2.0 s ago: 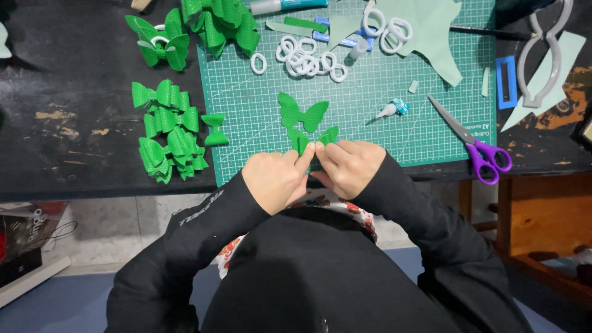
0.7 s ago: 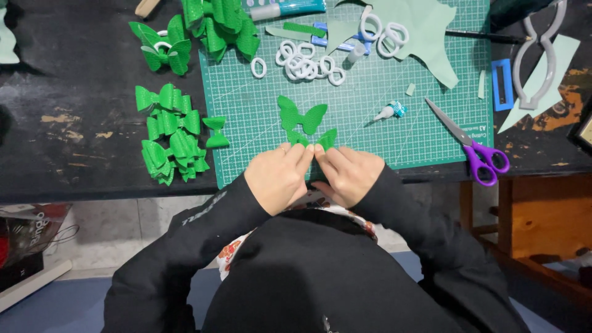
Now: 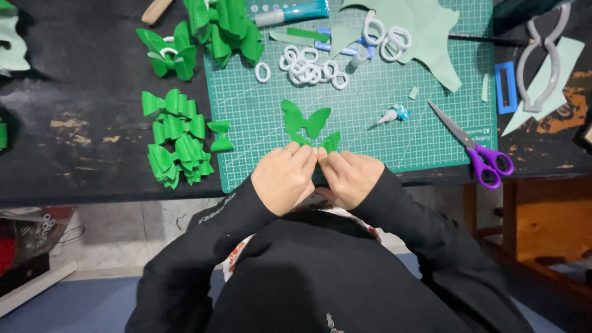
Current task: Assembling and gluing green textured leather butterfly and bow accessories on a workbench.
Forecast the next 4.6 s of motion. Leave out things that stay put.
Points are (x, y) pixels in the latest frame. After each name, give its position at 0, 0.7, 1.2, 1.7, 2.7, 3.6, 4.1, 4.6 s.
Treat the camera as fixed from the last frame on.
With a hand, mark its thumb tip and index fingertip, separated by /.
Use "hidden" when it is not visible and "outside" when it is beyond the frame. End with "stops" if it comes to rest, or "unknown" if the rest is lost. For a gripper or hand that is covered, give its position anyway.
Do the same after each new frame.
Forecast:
green leather butterfly with bow on top: (315, 149) (314, 151) (317, 151) (314, 150) (275, 125) stops
flat green leather butterfly cutout: (305, 121) (305, 121) (305, 121) (305, 121) (331, 124) (322, 154) stops
left hand: (310, 181)/(317, 153) (309, 184)/(315, 149) (313, 182)/(314, 152) (316, 182)/(316, 150) (282, 159)/(276, 126) stops
right hand: (320, 190)/(321, 150) (321, 190)/(323, 160) (332, 176)/(322, 149) (335, 170)/(324, 146) (345, 127)/(345, 118) (408, 118)/(414, 87) (397, 134)/(403, 110) (392, 132)/(398, 107)

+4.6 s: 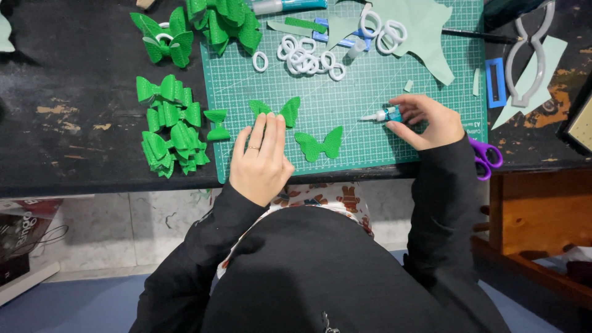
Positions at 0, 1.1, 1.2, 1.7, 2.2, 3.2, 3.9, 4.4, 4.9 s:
right hand: (388, 126)/(393, 101) (400, 113)/(401, 93) (401, 111)/(401, 93) (402, 109)/(399, 101) (399, 111)/(400, 102) (404, 110)/(405, 99) (405, 115)/(406, 105) (407, 113)/(407, 106) (410, 112)/(409, 106)

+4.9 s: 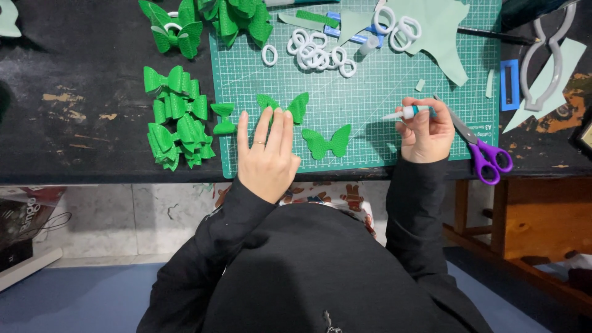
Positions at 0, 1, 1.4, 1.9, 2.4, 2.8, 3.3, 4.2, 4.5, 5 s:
small teal glue tube with white nozzle: (411, 112) (409, 112) (407, 116) (399, 119) (352, 136) (350, 141) (350, 142) (351, 145) (352, 146) (352, 140)
left hand: (288, 152)/(285, 114) (287, 152)/(285, 114) (289, 151)/(285, 115) (290, 146)/(284, 114) (344, 155)/(335, 123) (343, 149)/(340, 134) (344, 149)/(341, 133) (347, 155)/(347, 135) (347, 156)/(347, 136) (327, 171)/(315, 132)
right hand: (422, 110)/(421, 104) (423, 109)/(420, 104) (420, 114)/(418, 108) (411, 118)/(409, 110) (359, 135)/(363, 128) (361, 138)/(361, 127) (358, 138)/(357, 130) (357, 142)/(358, 138) (358, 142)/(359, 139) (362, 136)/(364, 133)

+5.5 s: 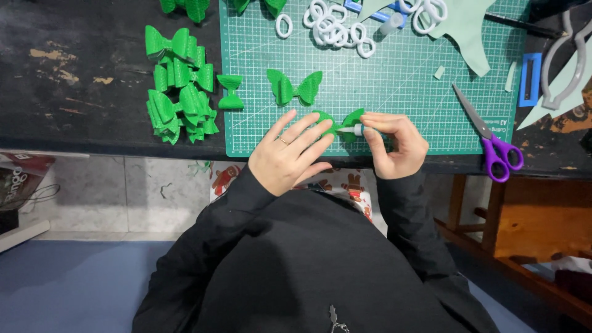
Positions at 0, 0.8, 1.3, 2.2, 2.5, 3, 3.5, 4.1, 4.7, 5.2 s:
small teal glue tube with white nozzle: (359, 130) (357, 130) (358, 131) (366, 132) (364, 132) (366, 133) (386, 131) (375, 150) (380, 152) (373, 137)
left hand: (328, 165)/(329, 135) (328, 164)/(329, 135) (329, 164)/(329, 136) (329, 164)/(330, 136) (329, 164)/(330, 136) (329, 165)/(330, 137) (346, 181)/(340, 139) (388, 163)/(392, 133) (391, 164)/(396, 136) (323, 162)/(328, 141)
right hand: (366, 127)/(370, 124) (364, 127)/(367, 123) (364, 128)/(368, 125) (375, 127)/(379, 126) (372, 128)/(375, 126) (373, 129)/(378, 128) (397, 128)/(396, 125) (389, 150)/(386, 144) (392, 157)/(391, 149) (386, 135)/(387, 131)

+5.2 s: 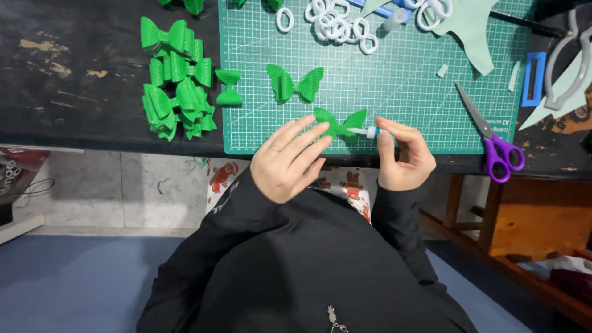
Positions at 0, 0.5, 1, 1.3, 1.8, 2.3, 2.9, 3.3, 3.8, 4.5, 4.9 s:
small teal glue tube with white nozzle: (372, 132) (365, 132) (363, 136) (395, 121) (443, 98) (436, 93) stops
small green leather bow: (228, 87) (228, 87) (228, 87) (228, 87) (228, 87) (222, 94) (338, 169) (348, 149) (340, 125) stops
left hand: (320, 158)/(326, 137) (320, 157)/(326, 129) (319, 157)/(326, 130) (318, 157)/(326, 129) (248, 127)/(227, 103) (226, 114)/(232, 97) (315, 184)/(333, 182) (317, 164)/(331, 148) (336, 129)/(327, 124) (334, 125)/(316, 131) (334, 125)/(315, 130)
right hand: (384, 130)/(385, 126) (375, 130)/(378, 126) (376, 130)/(381, 127) (363, 139)/(362, 132) (453, 95)/(468, 80) (466, 108)/(473, 98) (359, 162)/(355, 142) (364, 149)/(367, 132) (359, 130)/(364, 113) (353, 125)/(359, 110) (349, 124)/(356, 111)

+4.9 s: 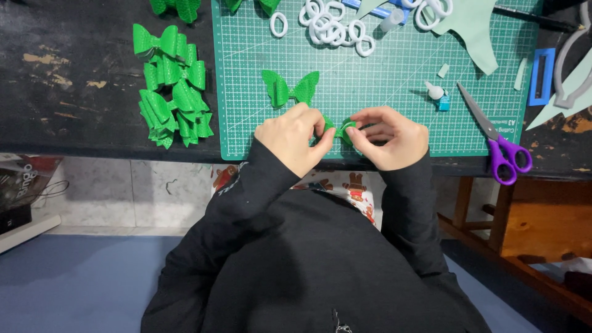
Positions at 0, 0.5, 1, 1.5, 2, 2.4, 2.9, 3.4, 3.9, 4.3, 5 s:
flat green leather butterfly cutout: (338, 131) (338, 131) (338, 131) (339, 131) (339, 133) (333, 134) (331, 131) (328, 134) (328, 133) (324, 130) (330, 133)
left hand: (334, 131)/(315, 136) (334, 132)/(316, 136) (333, 131)/(316, 135) (333, 132)/(316, 132) (328, 154)/(333, 131) (323, 177)/(328, 134) (323, 179)/(327, 134) (324, 178)/(323, 138) (330, 180)/(327, 136) (331, 175)/(325, 134) (333, 176)/(326, 148)
right hand: (350, 129)/(357, 116) (349, 129)/(358, 116) (347, 129)/(355, 115) (356, 143)/(347, 129) (356, 149)/(347, 133) (349, 164)/(341, 137) (343, 172)/(340, 135) (348, 179)/(338, 137) (348, 178)/(340, 139) (363, 262)/(336, 201) (333, 151)/(340, 123)

